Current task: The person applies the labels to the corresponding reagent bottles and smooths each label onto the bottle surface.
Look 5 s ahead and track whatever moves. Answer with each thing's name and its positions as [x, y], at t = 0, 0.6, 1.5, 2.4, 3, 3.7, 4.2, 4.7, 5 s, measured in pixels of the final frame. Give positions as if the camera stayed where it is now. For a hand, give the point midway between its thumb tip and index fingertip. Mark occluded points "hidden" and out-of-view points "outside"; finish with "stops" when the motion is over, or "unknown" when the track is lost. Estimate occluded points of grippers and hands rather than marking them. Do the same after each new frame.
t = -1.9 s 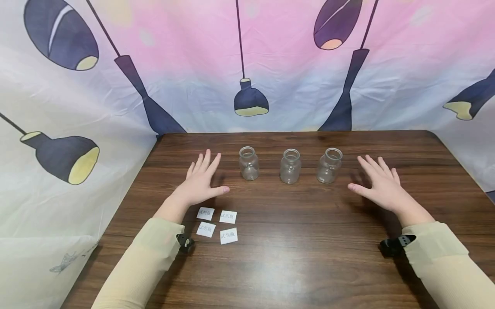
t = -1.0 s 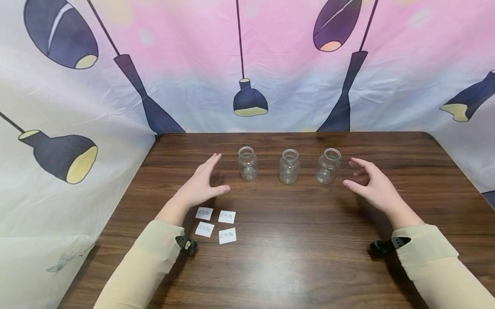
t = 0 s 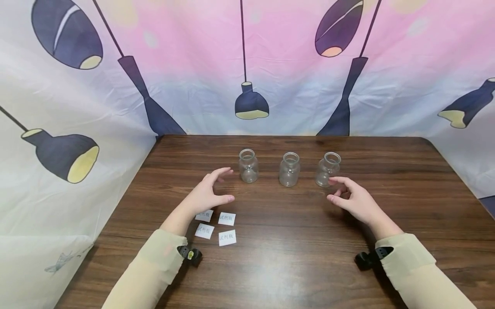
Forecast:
white paper label with handwriting: [227, 219] [227, 219] [227, 219] [228, 216] [230, 212] [235, 201] [246, 196] [259, 194] [268, 192]
left hand: [225, 183] [227, 196] [224, 211] [226, 214] [229, 212] [231, 200] [242, 194] [256, 193] [265, 190]
right hand: [323, 188] [319, 191] [318, 192] [318, 192] [319, 193] [316, 192] [308, 193] [295, 192] [286, 192]

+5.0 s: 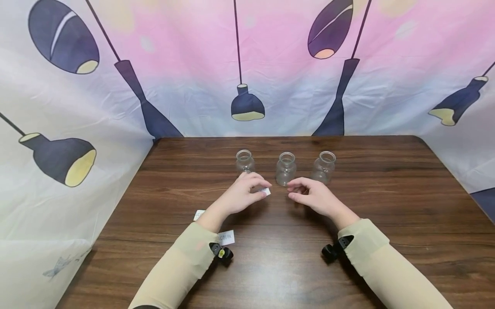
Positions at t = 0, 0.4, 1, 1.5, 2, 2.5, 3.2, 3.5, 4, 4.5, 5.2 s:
white paper label with handwriting: [265, 191] [271, 187] [275, 190] [277, 191] [277, 191] [277, 192] [276, 193] [275, 191] [271, 190] [268, 189] [252, 188]
white label backing paper: hidden hidden hidden hidden hidden hidden hidden hidden [282, 190] [291, 191] [305, 194]
left hand: [262, 190] [269, 186] [272, 189] [272, 191] [272, 192] [272, 194] [263, 193] [260, 192] [257, 192] [252, 192] [237, 190]
right hand: [282, 191] [275, 191] [273, 192] [273, 193] [273, 192] [274, 194] [276, 195] [278, 195] [285, 194] [291, 194] [308, 197]

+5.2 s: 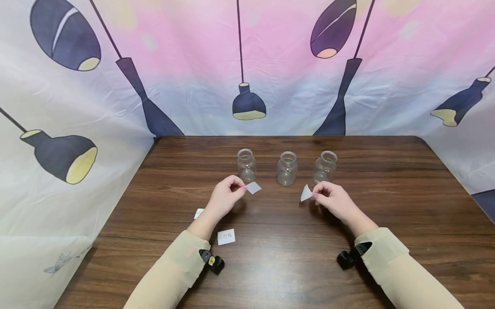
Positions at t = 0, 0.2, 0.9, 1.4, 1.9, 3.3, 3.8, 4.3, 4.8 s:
white label backing paper: [306, 194] [309, 195] [317, 202] [317, 207] stops
right hand: [309, 197] [311, 198] [318, 200] [319, 200] [306, 193] [254, 192] [250, 189] [245, 187] [243, 185]

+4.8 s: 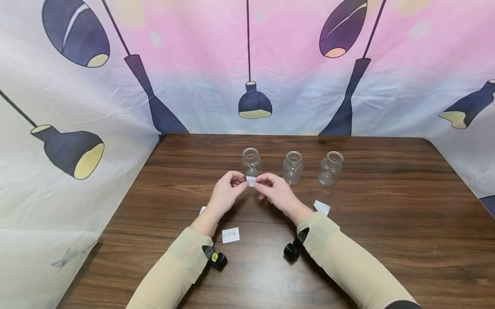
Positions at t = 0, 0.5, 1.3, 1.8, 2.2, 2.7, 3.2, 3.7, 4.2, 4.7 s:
left hand: [240, 181] [240, 181] [238, 174] [237, 175] [238, 174] [239, 174] [238, 174] [238, 168] [239, 164] [240, 164]
right hand: [248, 184] [249, 181] [251, 175] [251, 176] [252, 176] [253, 175] [253, 176] [253, 173] [251, 164] [249, 165]

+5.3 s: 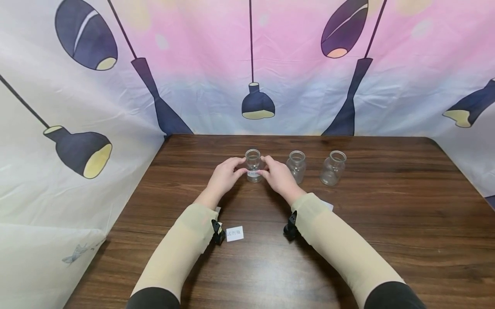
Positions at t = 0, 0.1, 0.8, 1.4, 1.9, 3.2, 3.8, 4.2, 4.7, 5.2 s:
left hand: [240, 164] [240, 164] [241, 167] [239, 167] [239, 166] [232, 175] [231, 188] [231, 198] [228, 212] [229, 220]
right hand: [253, 165] [254, 164] [250, 169] [252, 169] [252, 165] [255, 180] [253, 187] stops

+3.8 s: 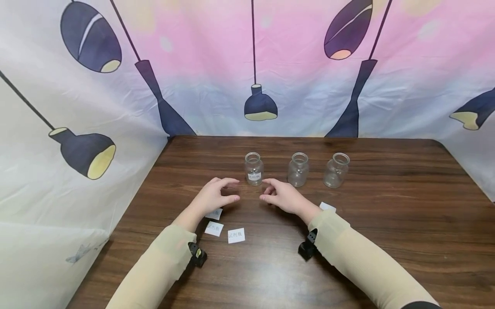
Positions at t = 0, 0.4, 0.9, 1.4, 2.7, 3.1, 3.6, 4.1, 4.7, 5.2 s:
white paper label with handwriting: [236, 235] [236, 235] [236, 235] [236, 235] [237, 225] [236, 216] [242, 203] [248, 198] [255, 196] [257, 195]
left hand: [233, 190] [233, 200] [229, 213] [231, 222] [233, 226] [234, 218] [238, 205] [244, 198] [251, 196] [253, 196]

